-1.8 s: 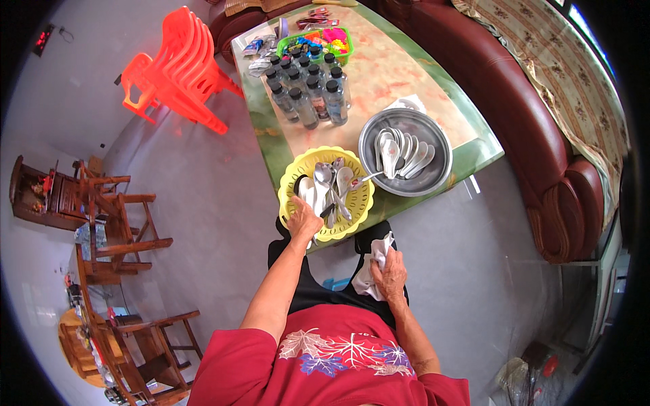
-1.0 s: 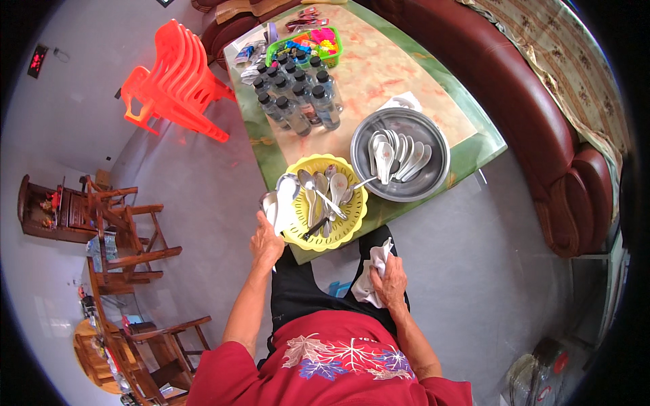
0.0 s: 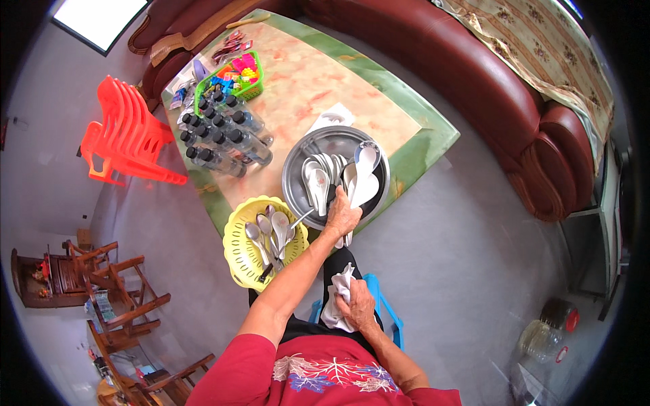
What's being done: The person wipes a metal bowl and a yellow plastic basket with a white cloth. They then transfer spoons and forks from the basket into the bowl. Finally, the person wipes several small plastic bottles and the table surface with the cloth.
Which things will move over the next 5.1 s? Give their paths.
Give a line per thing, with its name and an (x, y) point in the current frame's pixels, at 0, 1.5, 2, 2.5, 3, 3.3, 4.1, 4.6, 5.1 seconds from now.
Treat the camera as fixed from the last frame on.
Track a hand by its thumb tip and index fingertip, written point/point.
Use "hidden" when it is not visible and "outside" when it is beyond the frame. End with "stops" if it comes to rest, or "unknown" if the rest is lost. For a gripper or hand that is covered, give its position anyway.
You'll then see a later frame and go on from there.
yellow plastic basket: (264, 242) (264, 242) (264, 242) (264, 242) (264, 242) (264, 242) (264, 242) (277, 237) (259, 268)
bunch of metal spoons: (271, 234) (272, 232) (274, 228) (268, 233) (300, 182) (325, 170) (326, 178) stops
white cloth: (339, 299) (339, 301) (340, 300) (337, 301) (339, 299) (339, 299) (337, 297) (336, 297) (318, 293)
left hand: (357, 209)/(339, 187) (296, 248)/(263, 243) (286, 243)/(272, 238) (275, 250)/(265, 246) (309, 203)/(304, 201) (331, 187)/(320, 184) (309, 211)/(289, 193) (265, 269)/(260, 262) (248, 304)/(243, 287)
right hand: (339, 296)/(345, 280) (342, 295)/(349, 279) (340, 295)/(348, 278) (339, 295)/(347, 280) (339, 295)/(347, 282) (340, 295)/(347, 280) (337, 297)/(342, 279) (337, 294)/(341, 277) (313, 291)/(318, 272)

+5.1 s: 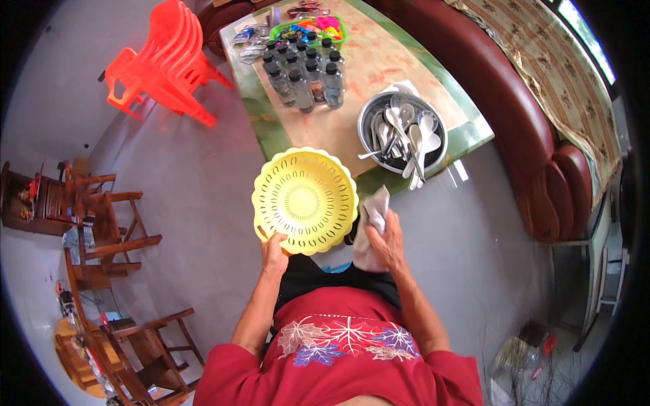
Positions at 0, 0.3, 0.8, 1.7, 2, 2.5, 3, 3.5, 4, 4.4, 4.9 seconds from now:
yellow plastic basket: (305, 201) (324, 211) (307, 217) (304, 207) (270, 185) (225, 171) (162, 148) (154, 149) (169, 108) (176, 103) (148, 95)
white cloth: (372, 228) (344, 180) (327, 247) (270, 208) (274, 158) (203, 199) (152, 176) (159, 106) (156, 143) (157, 64) (169, 75)
left hand: (284, 236)/(281, 219) (301, 255)/(291, 231) (280, 264)/(269, 240) (270, 240)/(265, 227) (252, 214)/(245, 203) (200, 200)/(202, 198) (136, 181)/(142, 176) (129, 176)/(134, 169) (136, 128)/(142, 130) (148, 112)/(152, 112) (132, 103)/(134, 91)
right hand: (368, 225)/(376, 208) (331, 193)/(338, 164) (326, 276)/(305, 271) (270, 222)/(254, 209) (289, 168)/(273, 155) (203, 201)/(201, 185) (158, 191)/(142, 176) (169, 122)/(156, 105) (162, 143)/(149, 140) (152, 73)/(154, 60) (163, 79)/(162, 72)

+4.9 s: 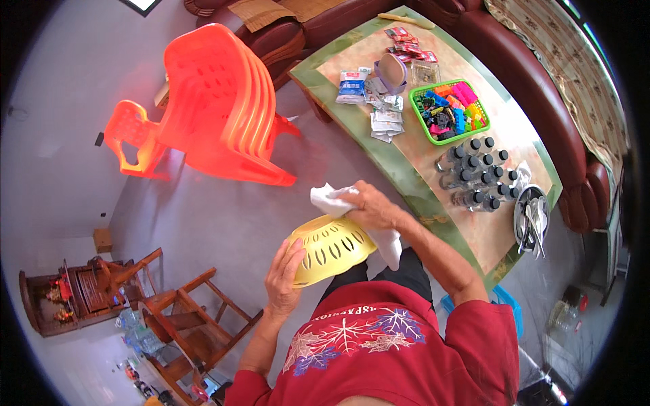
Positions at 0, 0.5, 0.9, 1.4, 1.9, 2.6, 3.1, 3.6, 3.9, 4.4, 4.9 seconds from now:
yellow plastic basket: (330, 249) (374, 225) (429, 185) (363, 187) (324, 175) (356, 162) (373, 178) (381, 183) (388, 181) (364, 135) (308, 78)
white cloth: (345, 206) (341, 205) (351, 188) (370, 203) (380, 188) (366, 224) (470, 240) (465, 250) stops
white cloth: (522, 176) (522, 176) (522, 176) (522, 176) (522, 176) (522, 176) (522, 176) (519, 185) (524, 181) (433, 266) (369, 238)
left hand: (301, 265)/(303, 250) (330, 246)/(339, 233) (368, 209)/(380, 193) (317, 187)/(328, 173) (285, 159)/(291, 147) (335, 173)/(342, 174) (342, 191)/(341, 190) (347, 204)/(345, 202) (353, 199)/(350, 198) (335, 154)/(336, 154) (290, 93)/(299, 94)
right hand: (346, 219)/(330, 204) (350, 212)/(337, 199) (372, 188)/(358, 187) (379, 204)/(368, 195) (375, 198)/(377, 183) (382, 201)/(375, 193) (479, 233)/(485, 226) (508, 194)/(510, 193) (532, 196)/(534, 192) (448, 264)/(445, 267) (371, 242)/(372, 244)

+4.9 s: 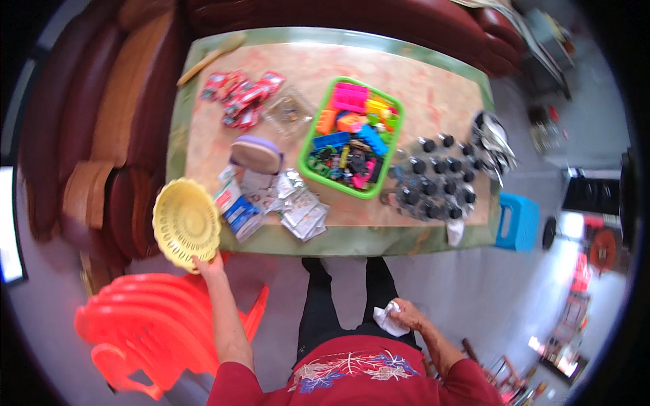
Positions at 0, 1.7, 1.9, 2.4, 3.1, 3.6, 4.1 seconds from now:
metal bowl: (493, 144) (493, 144) (493, 144) (493, 144) (475, 134) (485, 113) (487, 115)
bunch of large white serving spoons: (499, 140) (499, 140) (499, 140) (499, 140) (493, 130) (499, 108) (495, 107)
bunch of metal spoons: (492, 147) (492, 147) (492, 147) (492, 147) (473, 139) (481, 115) (485, 116)
white cloth: (389, 319) (451, 226) (457, 245) (475, 200) (486, 200) stops
blue plastic stool: (517, 222) (517, 222) (517, 222) (507, 221) (487, 257) (462, 294) (410, 298)
left hand: (190, 253)/(195, 242) (423, 251)/(405, 246) (434, 241)/(427, 236) (458, 214)/(457, 202) (451, 163)/(445, 161) (466, 134)/(461, 134) (470, 201)/(471, 187)
right hand: (390, 314)/(390, 309) (435, 240)/(436, 227) (448, 269)/(446, 251) (489, 246)/(486, 239) (469, 281)/(469, 278) (446, 306)/(444, 306) (443, 304)/(440, 305)

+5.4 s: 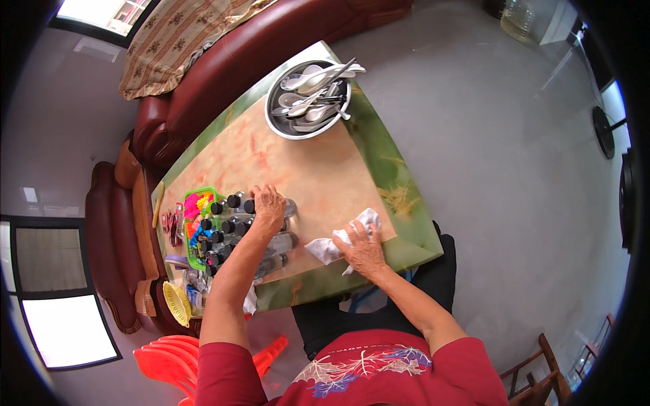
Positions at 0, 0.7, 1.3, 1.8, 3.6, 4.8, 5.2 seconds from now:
white cloth: (345, 241) (381, 241) (340, 220) (328, 299) (305, 343) (310, 317) (310, 307)
clear plastic bottle with black cap: (270, 207) (335, 261) (349, 290) (348, 300) (316, 292) (327, 325) (333, 328)
left hand: (274, 207)/(271, 197) (326, 252)/(338, 257) (341, 294)/(351, 285) (335, 296)/(346, 288) (296, 296)/(314, 278) (292, 309)/(303, 275) (293, 310)/(306, 276)
right hand: (346, 247)/(337, 236) (386, 247)/(392, 227) (349, 230)/(353, 213) (338, 300)/(334, 282) (322, 338)/(309, 327) (329, 335)/(318, 327) (326, 298)/(318, 282)

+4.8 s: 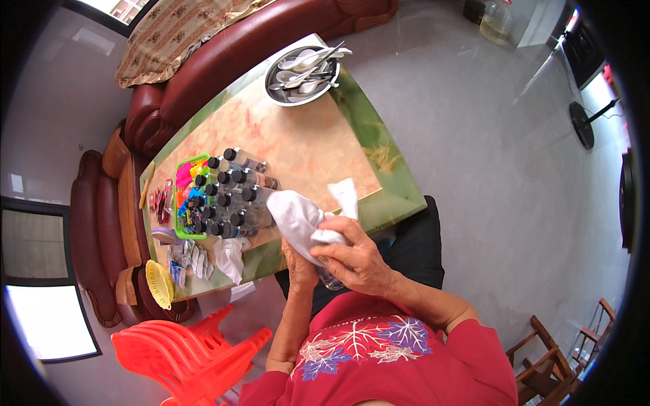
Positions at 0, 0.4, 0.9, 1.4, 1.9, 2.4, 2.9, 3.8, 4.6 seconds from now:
white cloth: (308, 220) (307, 215) (369, 234) (340, 214) (329, 236) (307, 194) (333, 272) (317, 219) (326, 227)
clear plastic bottle with black cap: (321, 256) (327, 255) (304, 251) (321, 251) (314, 234) (322, 248) (288, 233) (311, 258) (340, 260)
left hand: (285, 236)/(296, 211) (288, 233)/(298, 209) (275, 237)/(302, 215) (276, 230)/(325, 203) (284, 231)/(320, 211) (294, 238)/(300, 213) (251, 238)/(278, 207) (346, 275)/(327, 230) (363, 269)/(346, 239)
right hand: (324, 260)/(314, 243) (320, 218)/(312, 201) (360, 235)/(363, 195) (347, 257)/(346, 196) (330, 264)/(320, 244) (317, 210)/(311, 192) (339, 224)/(330, 212) (324, 242)/(315, 222) (333, 254)/(322, 243)

